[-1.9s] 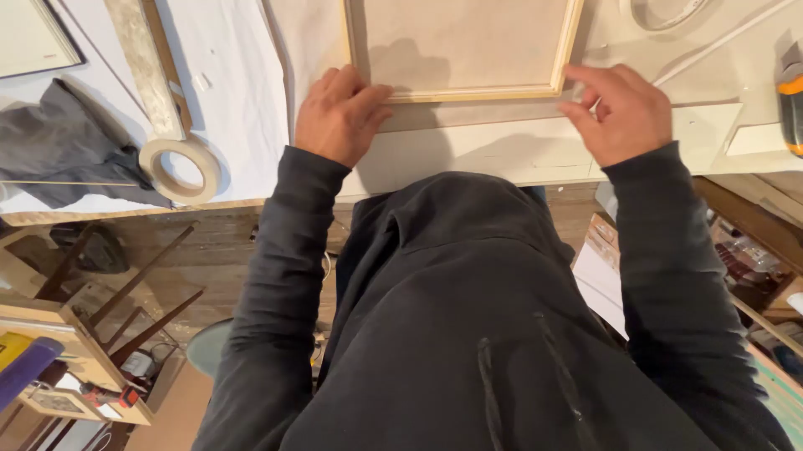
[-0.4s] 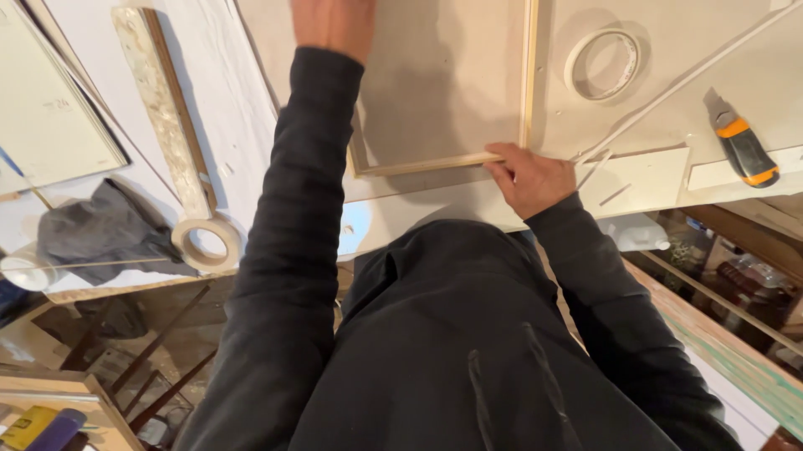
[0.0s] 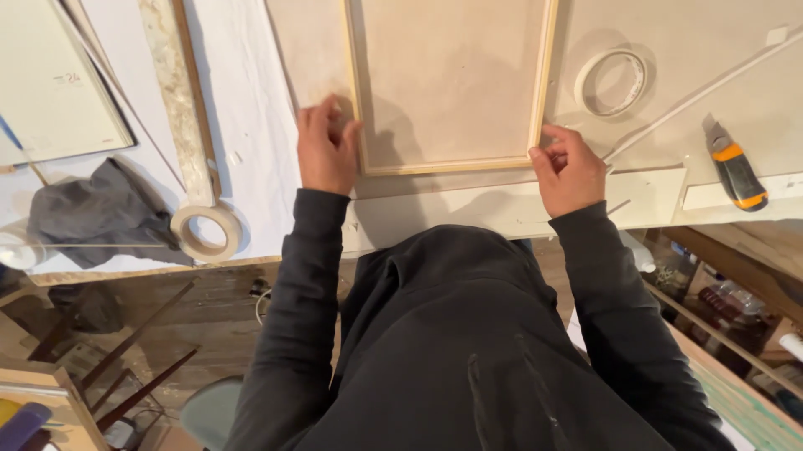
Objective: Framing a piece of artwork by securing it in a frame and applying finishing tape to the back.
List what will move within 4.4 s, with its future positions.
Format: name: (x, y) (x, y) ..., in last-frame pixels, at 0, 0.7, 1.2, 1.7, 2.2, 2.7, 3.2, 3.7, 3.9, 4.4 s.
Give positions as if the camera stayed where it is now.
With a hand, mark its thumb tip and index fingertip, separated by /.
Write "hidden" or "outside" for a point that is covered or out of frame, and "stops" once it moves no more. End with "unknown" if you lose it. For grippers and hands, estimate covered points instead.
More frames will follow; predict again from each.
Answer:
small empty wooden frame: (449, 69) (463, 70) (463, 70) (463, 70) (463, 70) (446, 68) (434, 49) outside outside outside
small embroidery with turquoise border: hidden outside outside outside (446, 45) (438, 45) (431, 24) outside outside outside
left hand: (354, 121)/(332, 96) (364, 104)/(352, 84) outside (384, 65)/(379, 47) (385, 174)/(376, 167) (365, 175)/(357, 161) (350, 156)/(349, 147) (146, 32)/(143, 20) outside outside
right hand: (533, 151)/(547, 132) (578, 83)/(588, 64) outside (608, 10)/outside (618, 64)/(616, 49) (528, 159)/(533, 144) (527, 147)/(528, 128) outside outside outside

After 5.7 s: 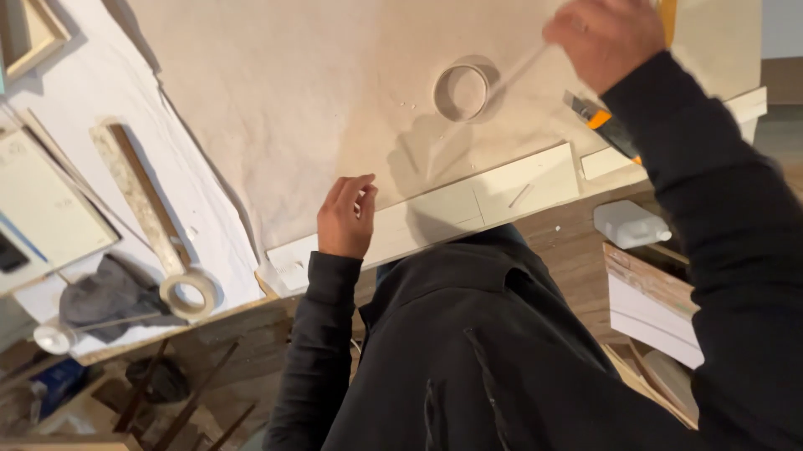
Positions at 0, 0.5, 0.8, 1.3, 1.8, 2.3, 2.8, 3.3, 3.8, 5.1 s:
long thin white strip: (524, 65) (460, 82) (417, 94) (334, 116) (0, 273) (75, 215) (63, 207) stops
orange and black utility knife: (602, 123) (602, 123) (602, 123) (602, 123) (602, 123) (602, 123) (602, 123) (602, 123) (632, 152) (699, 58)
short narrow white mat strip: (609, 160) (609, 160) (609, 160) (609, 160) (609, 160) (609, 160) (609, 160) (609, 160) (609, 160) (671, 71)
left hand: (374, 191)/(374, 179) (385, 153)/(378, 141) (390, 42)/(356, 12) (280, 183)/(275, 159) (75, 281)/(58, 278) (129, 261)/(119, 260) (317, 275)/(293, 236) (343, 282)/(318, 238) (350, 284)/(324, 242) (483, 165)/(483, 123)
right hand: (562, 37)/(555, 44) (552, 5)/outside unknown

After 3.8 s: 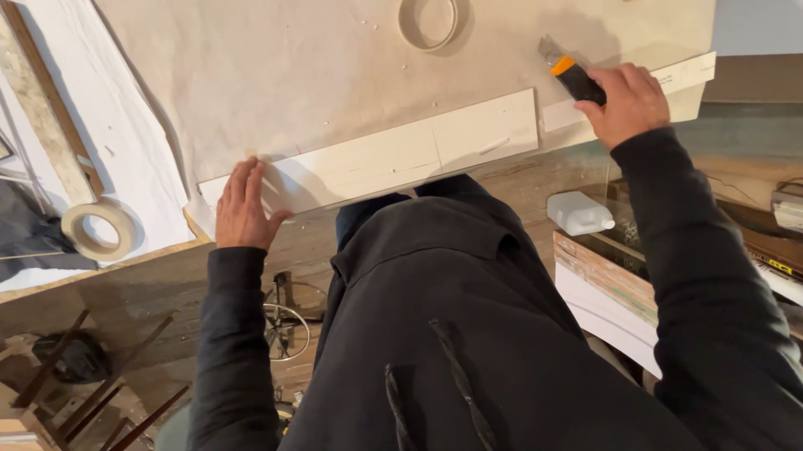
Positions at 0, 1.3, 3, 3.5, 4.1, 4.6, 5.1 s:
orange and black utility knife: (575, 78) outside (365, 213) (307, 293) (511, 126) (608, 243) (606, 177)
short narrow white mat strip: (671, 78) outside (331, 219) (307, 316) (491, 97) (597, 254) (580, 187)
thin roll of white tape: (428, 20) (428, 20) hidden hidden (27, 271) (226, 137) (276, 118)
long wide white mat board: (373, 163) (373, 163) hidden (40, 376) (88, 184) (395, 80) (410, 152)
left hand: (288, 217)/(259, 164) (431, 85)/(430, 30) unknown
right hand: (582, 107)/(602, 72) (629, 23)/(661, 28) (366, 180)/(366, 183) (303, 242)/(299, 237) (524, 129)/(524, 118) (594, 264)/(611, 255) (577, 200)/(597, 184)

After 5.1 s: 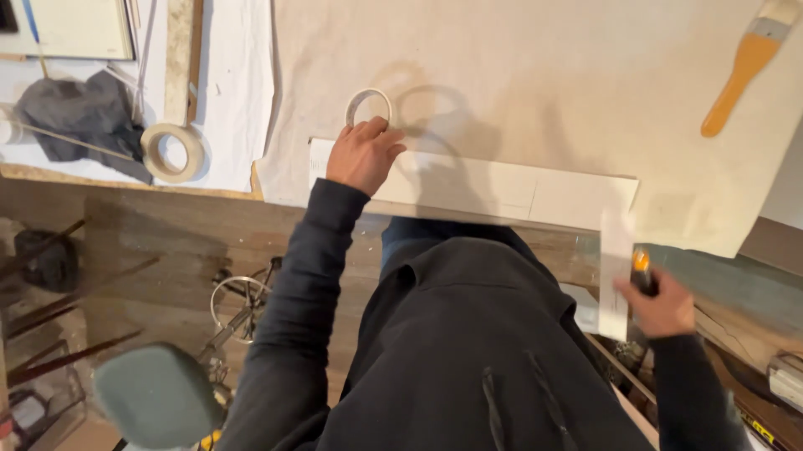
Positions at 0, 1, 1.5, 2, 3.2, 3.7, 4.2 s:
orange and black utility knife: (644, 273) (297, 151) (255, 132) hidden (286, 143) stops
short narrow white mat strip: (615, 273) (238, 103) (218, 80) (265, 71) stops
thin roll of white tape: (369, 110) (216, 158) (231, 152) (246, 147) stops
long wide white mat board: (474, 185) (506, 186) stops
left hand: (403, 151)/(401, 141) (234, 167)/(219, 135) (247, 149)/(223, 111) (272, 87)/(268, 88) (298, 115)/(299, 103) (418, 56)/(419, 42) (531, 26)/(525, 25)
right hand: (615, 284)/(636, 276) (284, 163)/(292, 159) (453, 166)/(454, 168) (525, 131)/(526, 128) (618, 372)/(616, 371) (736, 170)/(712, 166) outside

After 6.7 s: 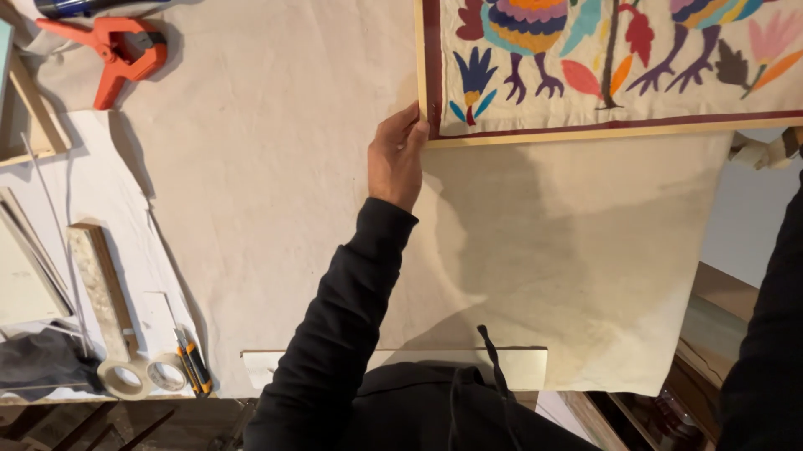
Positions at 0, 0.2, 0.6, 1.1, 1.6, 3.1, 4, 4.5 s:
flat brush with wooden handle: hidden hidden (652, 278) (572, 355) (496, 372) (487, 285) (488, 238) (491, 239)
large framed bird embroidery: (611, 31) (601, 54) (465, 160) (382, 255) (301, 291) (337, 250) (349, 231) (349, 241)
left hand: (422, 127)/(417, 105) (405, 168)/(400, 139) (297, 273)/(299, 245) (236, 354)/(238, 318) (143, 354)/(142, 336) (199, 281)/(198, 257) (224, 252)/(213, 237) (225, 246)/(218, 237)

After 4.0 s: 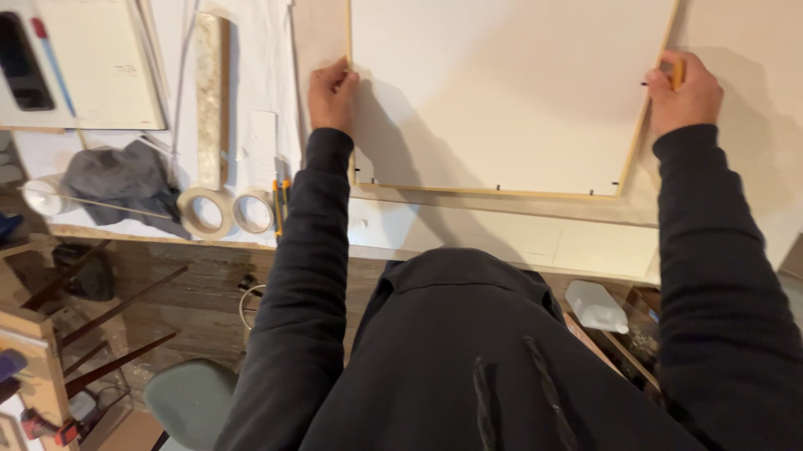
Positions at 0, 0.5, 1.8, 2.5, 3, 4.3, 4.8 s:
flat brush with wooden handle: (678, 78) (676, 83) hidden outside hidden hidden hidden
large framed bird embroidery: (502, 69) (497, 83) (489, 81) (489, 81) (489, 81) hidden hidden
left hand: (354, 78)/(345, 60) (358, 71)/(350, 61) (325, 198)/(312, 148) (315, 194)/(306, 154) (281, 316)/(272, 298) (82, 437)/(77, 437) (36, 418)/(27, 419)
right hand: (659, 78)/(664, 66) (645, 87)/(667, 65) unknown

